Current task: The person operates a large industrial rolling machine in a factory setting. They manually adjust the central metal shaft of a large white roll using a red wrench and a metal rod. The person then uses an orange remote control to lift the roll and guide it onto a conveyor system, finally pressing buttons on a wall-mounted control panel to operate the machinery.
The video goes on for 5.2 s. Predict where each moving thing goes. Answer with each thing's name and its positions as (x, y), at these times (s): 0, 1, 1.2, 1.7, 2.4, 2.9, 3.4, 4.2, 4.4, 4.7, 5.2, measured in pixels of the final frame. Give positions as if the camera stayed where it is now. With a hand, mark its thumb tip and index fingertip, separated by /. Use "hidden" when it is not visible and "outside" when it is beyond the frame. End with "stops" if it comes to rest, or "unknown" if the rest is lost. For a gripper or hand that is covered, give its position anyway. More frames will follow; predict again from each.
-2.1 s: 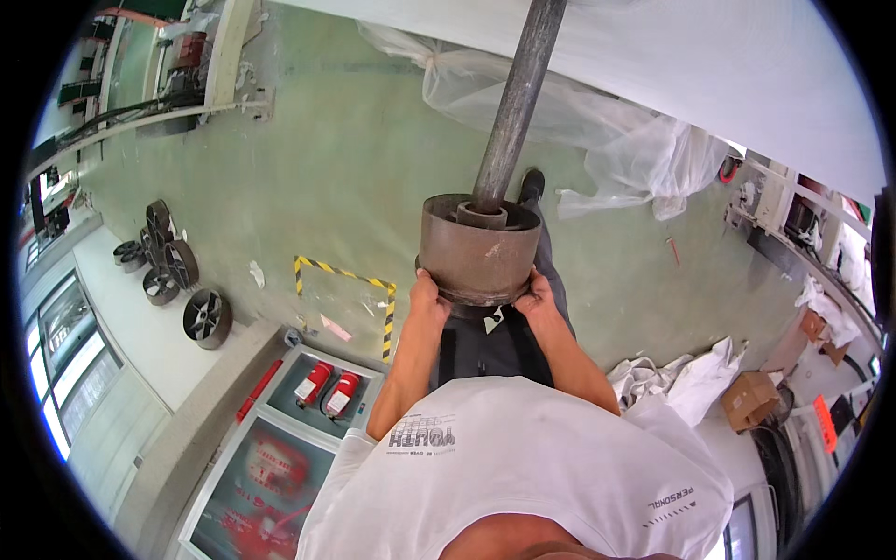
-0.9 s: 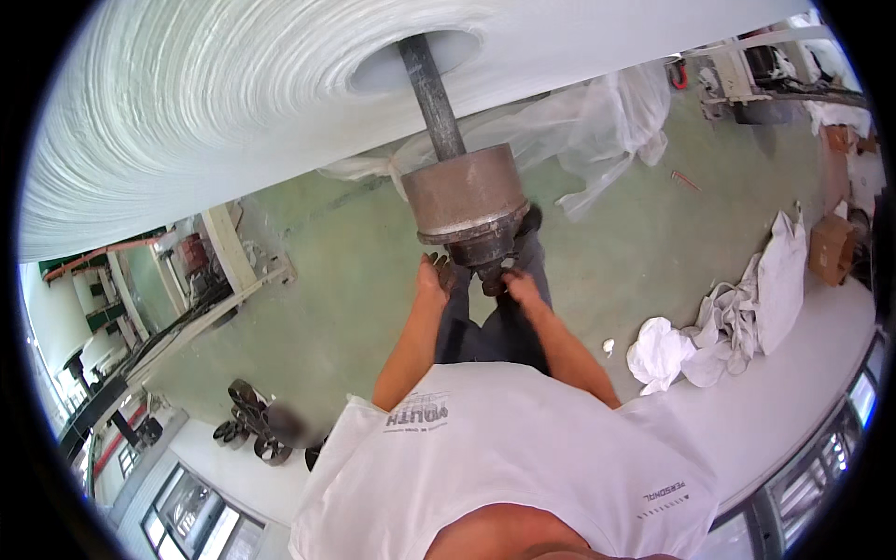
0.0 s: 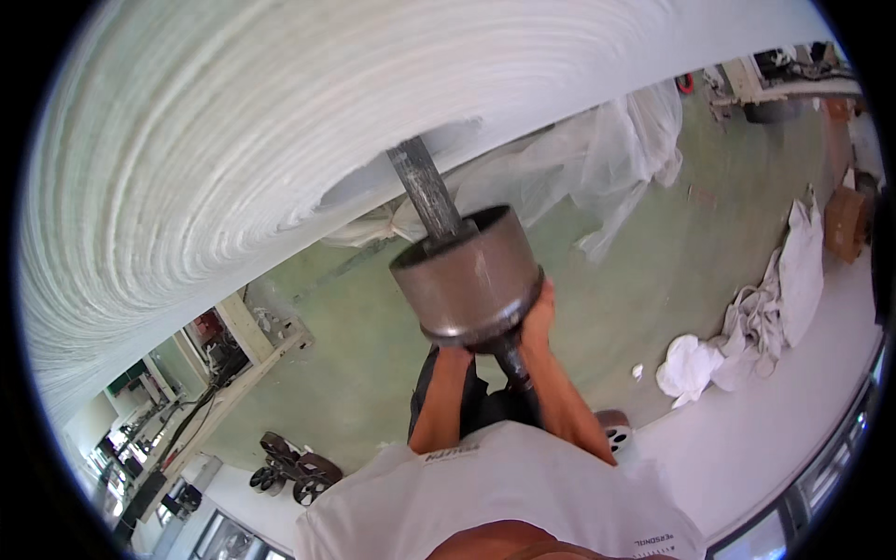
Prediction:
flanged metal core chuck: (469, 284) (460, 237) (465, 235) hidden hidden hidden hidden (433, 212) (426, 211) (415, 215) (435, 203)
long steel shaft: (501, 353) (504, 338) (514, 336) (506, 342) (515, 345) (502, 336) (509, 342) (498, 343) (496, 337) (491, 355) (500, 339)
left hand: (443, 301)/(464, 297) (444, 270)/(472, 261) (448, 256)/(477, 251) unknown
right hand: (549, 280)/(528, 271) (520, 299)/(502, 313) (532, 302)/(518, 313) (513, 304)/(499, 320) (547, 332)/(539, 336) (535, 341)/(529, 343) (543, 335)/(537, 340) (527, 344)/(527, 349) (526, 346)/(525, 347) (507, 346)/(502, 346) (503, 318)/(483, 343)

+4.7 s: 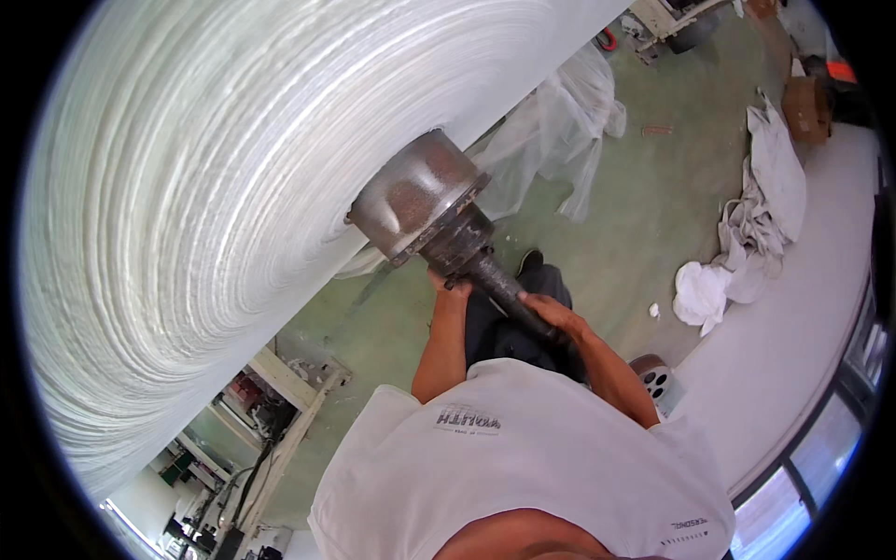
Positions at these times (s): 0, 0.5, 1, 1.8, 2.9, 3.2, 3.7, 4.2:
flanged metal core chuck: (424, 204) (437, 192) (439, 195) (414, 187) (416, 183) stops
long steel shaft: (510, 297) (514, 286) (527, 286) (495, 269) (502, 265) (497, 270) (500, 270) (497, 263)
left hand: (431, 246)/(447, 232) (443, 221)/(465, 203) (439, 216)/(462, 199) (405, 206)/(424, 190) (476, 216)/(473, 210) (440, 212)/(429, 213) (436, 221)/(442, 208) (433, 208)/(435, 203)
right hand: (522, 296)/(519, 302) (514, 279)/(503, 306) (536, 268)/(528, 279) (531, 280)/(528, 281) (501, 279)/(497, 279) (507, 294)/(501, 291) (506, 286)/(488, 286) (505, 295)/(502, 287)

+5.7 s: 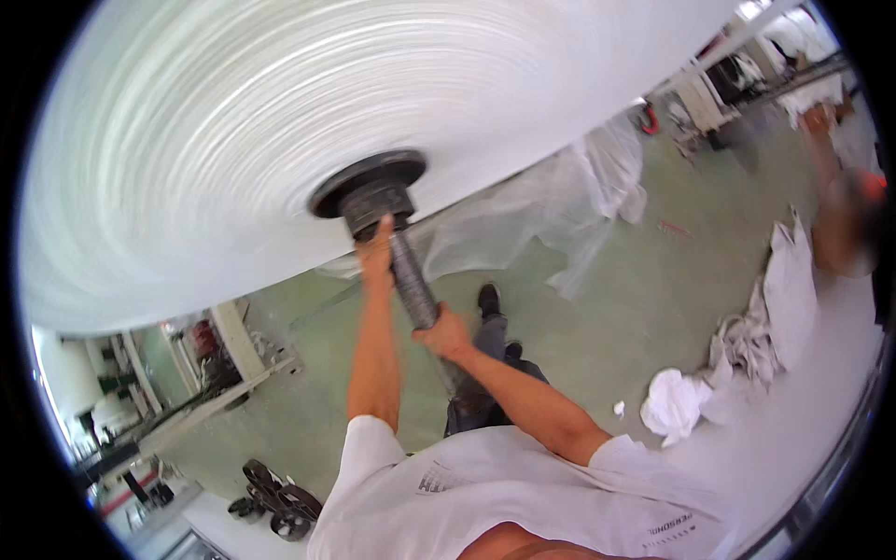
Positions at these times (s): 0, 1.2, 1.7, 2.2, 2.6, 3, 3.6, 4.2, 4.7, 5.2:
long steel shaft: (424, 309) hidden hidden hidden (421, 325) (435, 307) (433, 292) (440, 298) (434, 287) (436, 287)
red hex wrench: (675, 228) (671, 233) (662, 238) (657, 260) (628, 284) (508, 248) (423, 198) (439, 218) (348, 252) (343, 257)
right hand: (411, 337)/(430, 315) (664, 234)/(664, 229) (658, 247)/(658, 239) (653, 255)/(653, 250) (615, 275)/(611, 273) (502, 242)/(496, 240) (424, 203)/(416, 199) (434, 222)/(445, 227) (359, 216)/(355, 229) (344, 226)/(343, 232)

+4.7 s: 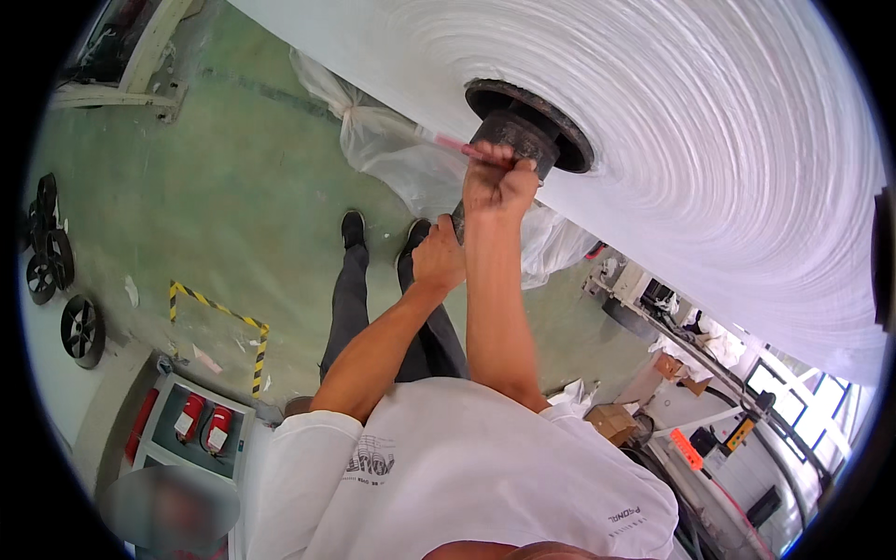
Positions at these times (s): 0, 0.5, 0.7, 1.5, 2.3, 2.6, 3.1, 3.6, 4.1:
long steel shaft: (452, 232) (454, 235) (456, 238) (454, 239) (457, 235) (456, 237) (460, 225) (469, 200) (435, 261)
red hex wrench: (473, 151) (486, 164) (540, 211) (563, 201) (549, 199) (501, 250) (484, 242) (455, 227) (484, 238)
left hand: (472, 244)/(446, 230) (464, 251)/(444, 226) (463, 248)/(442, 224) (462, 250)/(441, 223) (461, 251)/(440, 222) (464, 251)/(440, 223) (469, 249)/(444, 230) (467, 256)/(459, 248) (459, 233)/(436, 214)
right hand: (525, 153)/(518, 160) (537, 164)/(529, 164) (549, 205)/(533, 203) (559, 199)/(558, 200) (547, 204)/(543, 204) (517, 216)/(502, 231) (524, 208)/(504, 218) (506, 187)/(491, 214) (540, 216)/(519, 240)

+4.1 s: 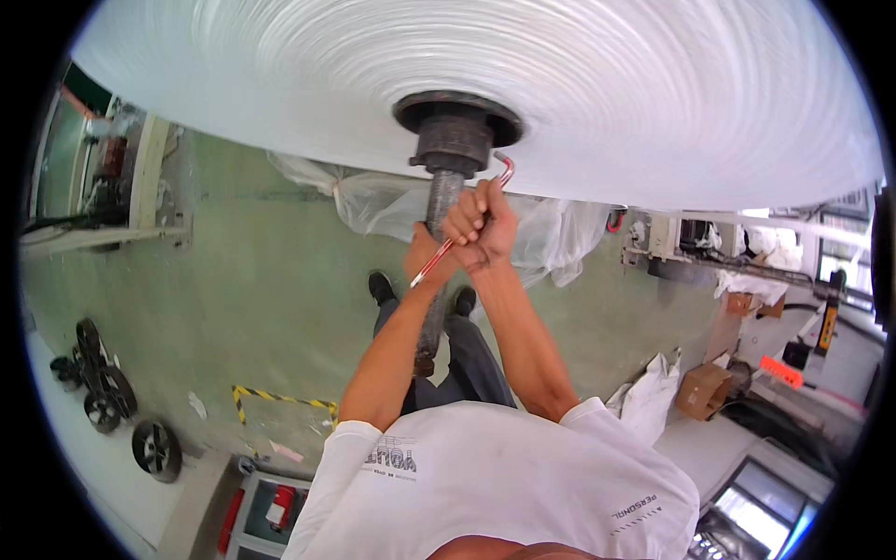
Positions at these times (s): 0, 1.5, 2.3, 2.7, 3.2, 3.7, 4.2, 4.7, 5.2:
long steel shaft: (435, 266) hidden hidden hidden (441, 283) stops
red hex wrench: (466, 228) (580, 358) stops
orange hoist remote control: (781, 371) (781, 371) (772, 391) (771, 399) (770, 404) (760, 418) (763, 419) (754, 403) (757, 412)
white lifting strap with red hook: (756, 220) (756, 220) (756, 220) (790, 223) (773, 207) (772, 216) (706, 166) (682, 132) (724, 119)
left hand: (462, 243)/(436, 233) (651, 225)/(644, 218) (756, 202)/(758, 166) (742, 254)/(737, 246) (727, 282)/(718, 284) (726, 304)/(714, 308) (717, 314)/(706, 318) (699, 313)/(687, 317) (710, 300)/(696, 304)
right hand: (501, 187)/(489, 213) (756, 382)/(756, 395) (751, 389)/(754, 383) (748, 402)/(752, 398) (744, 406)/(750, 401) (733, 415)/(740, 407) (734, 418)/(742, 403) (726, 404)/(736, 387) (738, 408)/(738, 396)

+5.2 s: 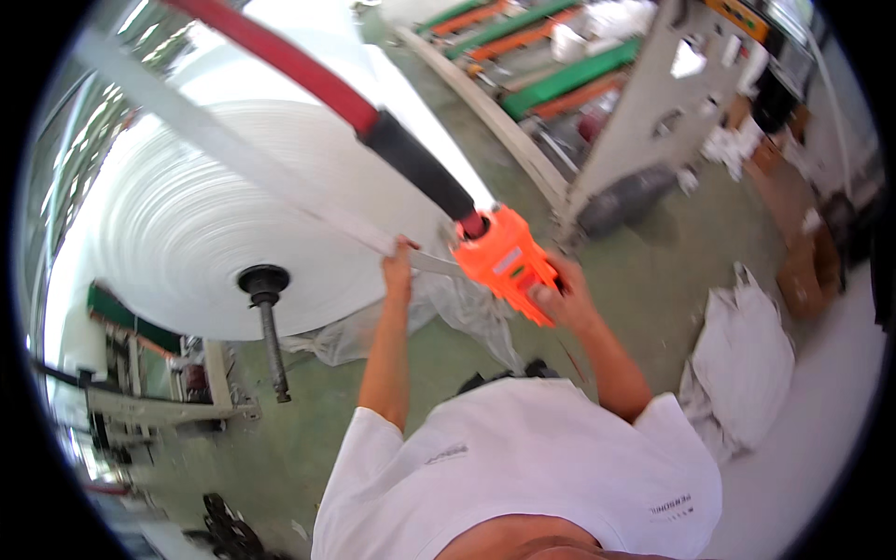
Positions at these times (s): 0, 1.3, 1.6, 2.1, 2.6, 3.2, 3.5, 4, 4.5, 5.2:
orange hoist remote control: (510, 266) (583, 210) (561, 226) (503, 271) (417, 292) (373, 236) (371, 224) (337, 246) (321, 264) (312, 262)
white lifting strap with red hook: (273, 175) (370, 277) (328, 330) (207, 414) (153, 392) (215, 338) (203, 323) (176, 300) (174, 295) (144, 252)
left hand: (400, 237)/(415, 249) (449, 275)/(457, 272) (421, 329)/(427, 324) (368, 366)/(373, 357) (348, 355)/(350, 349) (330, 345)/(332, 353) (305, 329)/(309, 335) (317, 322)/(320, 320) (297, 315)/(301, 315) (282, 294)/(284, 296)
right hand: (530, 288)/(528, 272) (604, 222)/(567, 223) (581, 240)/(545, 237) (522, 269)/(489, 267) (435, 290)/(413, 290) (385, 234)/(373, 244) (383, 228)/(371, 235) (344, 248)/(340, 244) (327, 263)/(325, 256) (327, 264)/(320, 265)

